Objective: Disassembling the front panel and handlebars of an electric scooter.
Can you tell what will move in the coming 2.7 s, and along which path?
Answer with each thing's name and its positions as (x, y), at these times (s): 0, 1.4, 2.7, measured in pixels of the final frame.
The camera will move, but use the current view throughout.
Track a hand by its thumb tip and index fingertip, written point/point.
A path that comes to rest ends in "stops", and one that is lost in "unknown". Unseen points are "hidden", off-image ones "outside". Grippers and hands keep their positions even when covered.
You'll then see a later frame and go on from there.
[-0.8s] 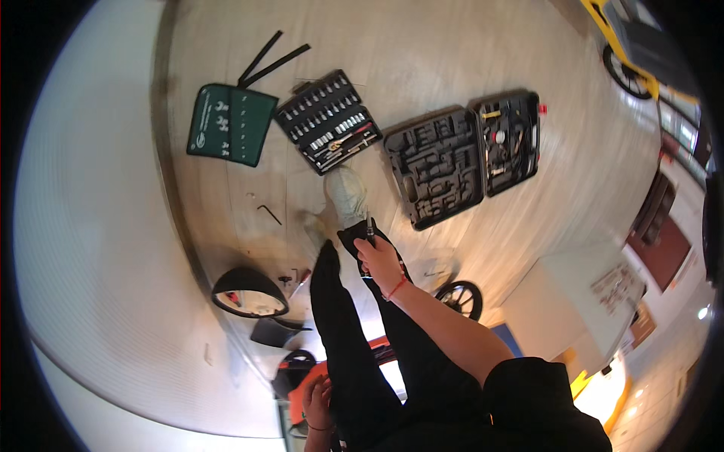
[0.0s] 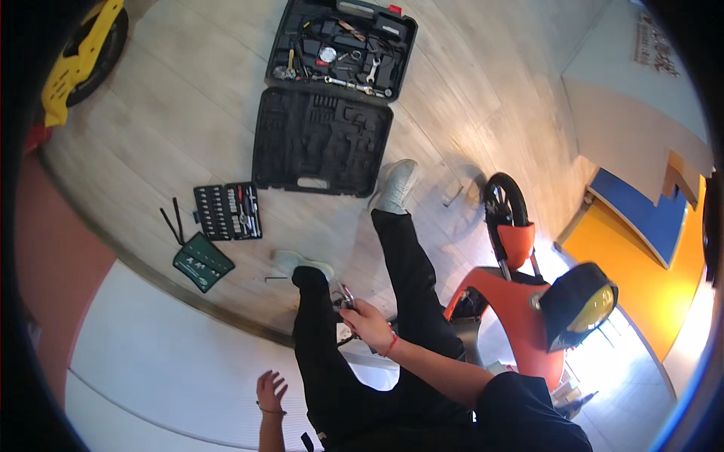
large black tool case: (330, 95) (265, 99) (267, 98)
metal T-handle socket wrench: (347, 298) (387, 150) (365, 151)
left hand: (269, 374)/(270, 370) (151, 132)/(144, 134) (269, 167)/(267, 160)
right hand: (341, 308)/(345, 315) (371, 154)/(380, 162) (360, 156)/(364, 156)

